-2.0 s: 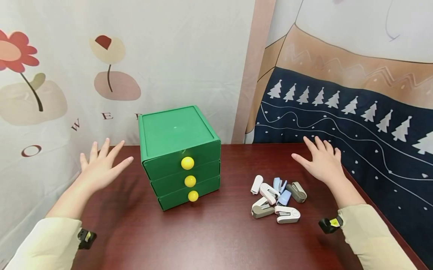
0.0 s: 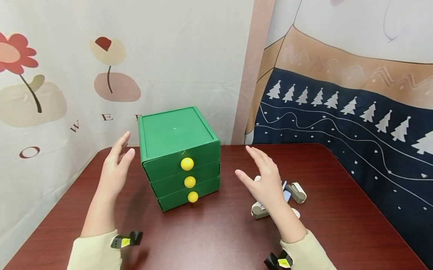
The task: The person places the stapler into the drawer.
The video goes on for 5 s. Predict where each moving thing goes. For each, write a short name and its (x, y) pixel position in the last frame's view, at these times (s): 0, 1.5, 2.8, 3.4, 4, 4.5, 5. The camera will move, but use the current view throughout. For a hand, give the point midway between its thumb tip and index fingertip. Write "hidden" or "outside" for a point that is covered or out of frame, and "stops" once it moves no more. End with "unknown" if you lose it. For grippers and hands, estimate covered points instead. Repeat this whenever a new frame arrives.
green drawer with yellow knob: (182, 162) (182, 162) (187, 174) (191, 187) (193, 194) stops
left hand: (124, 141) (133, 144) stops
right hand: (235, 159) (187, 167) (184, 182) (189, 196) (192, 205) (205, 207) (234, 209)

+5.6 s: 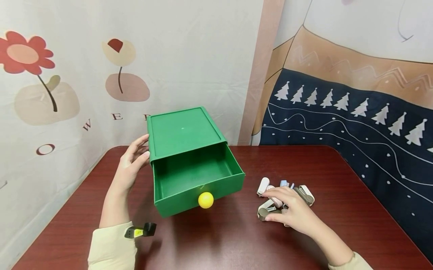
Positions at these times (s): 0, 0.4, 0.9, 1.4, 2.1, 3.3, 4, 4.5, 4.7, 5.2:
gray and white stapler: (268, 211) (268, 211) (269, 212) (269, 212) (268, 205) (263, 169) (238, 154) (218, 158) (216, 161) (215, 168)
right hand: (259, 208) (261, 209) (260, 213) (261, 213) (260, 206) (257, 170) (231, 154) (210, 158) (206, 161) (206, 168)

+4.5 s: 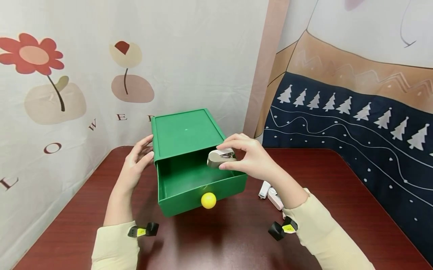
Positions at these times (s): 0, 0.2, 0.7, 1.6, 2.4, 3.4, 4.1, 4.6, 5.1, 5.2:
gray and white stapler: (221, 159) (219, 162) (218, 169) (222, 174) stops
small white stapler: (265, 190) (265, 190) (265, 190) (265, 190) (265, 190) (265, 189) (266, 181) (263, 169) (257, 151) (253, 148)
right hand: (213, 159) (210, 162) (210, 169) (233, 155) (255, 172) (257, 187) (258, 179) (255, 166) (250, 149) (245, 146)

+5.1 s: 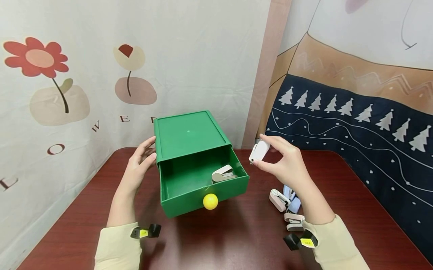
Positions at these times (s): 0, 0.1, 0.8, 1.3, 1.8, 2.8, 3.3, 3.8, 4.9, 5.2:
small white stapler: (259, 152) (255, 149) (218, 156) (210, 167) (208, 171) (188, 189) stops
right hand: (251, 150) (247, 147) (210, 156) (203, 167) (200, 172) (234, 162) (257, 175) (265, 185) (270, 197) (270, 198)

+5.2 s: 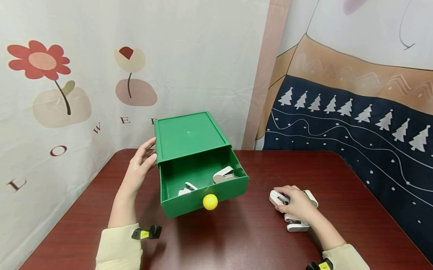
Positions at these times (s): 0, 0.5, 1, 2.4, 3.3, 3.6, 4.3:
pale pink and white stapler: (279, 200) (278, 200) (277, 194) (253, 158) (213, 160) (204, 166) (201, 176)
right hand: (270, 198) (270, 198) (269, 191) (247, 156) (205, 160) (195, 167) (194, 172)

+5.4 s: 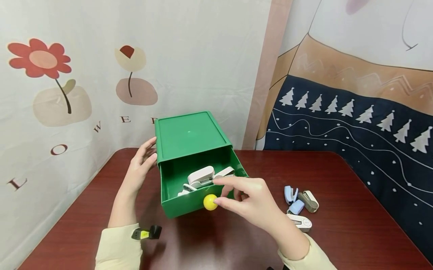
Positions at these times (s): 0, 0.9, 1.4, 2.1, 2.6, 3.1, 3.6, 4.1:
green drawer with yellow knob: (204, 196) (203, 193) (198, 171) (196, 164) stops
green drawer with yellow knob: hidden hidden (197, 184) (197, 184) (197, 184) (198, 183) (200, 193) (205, 206)
right hand: (208, 194) (199, 203) (193, 176) (194, 168) (199, 182) (195, 187) (197, 200) (203, 216)

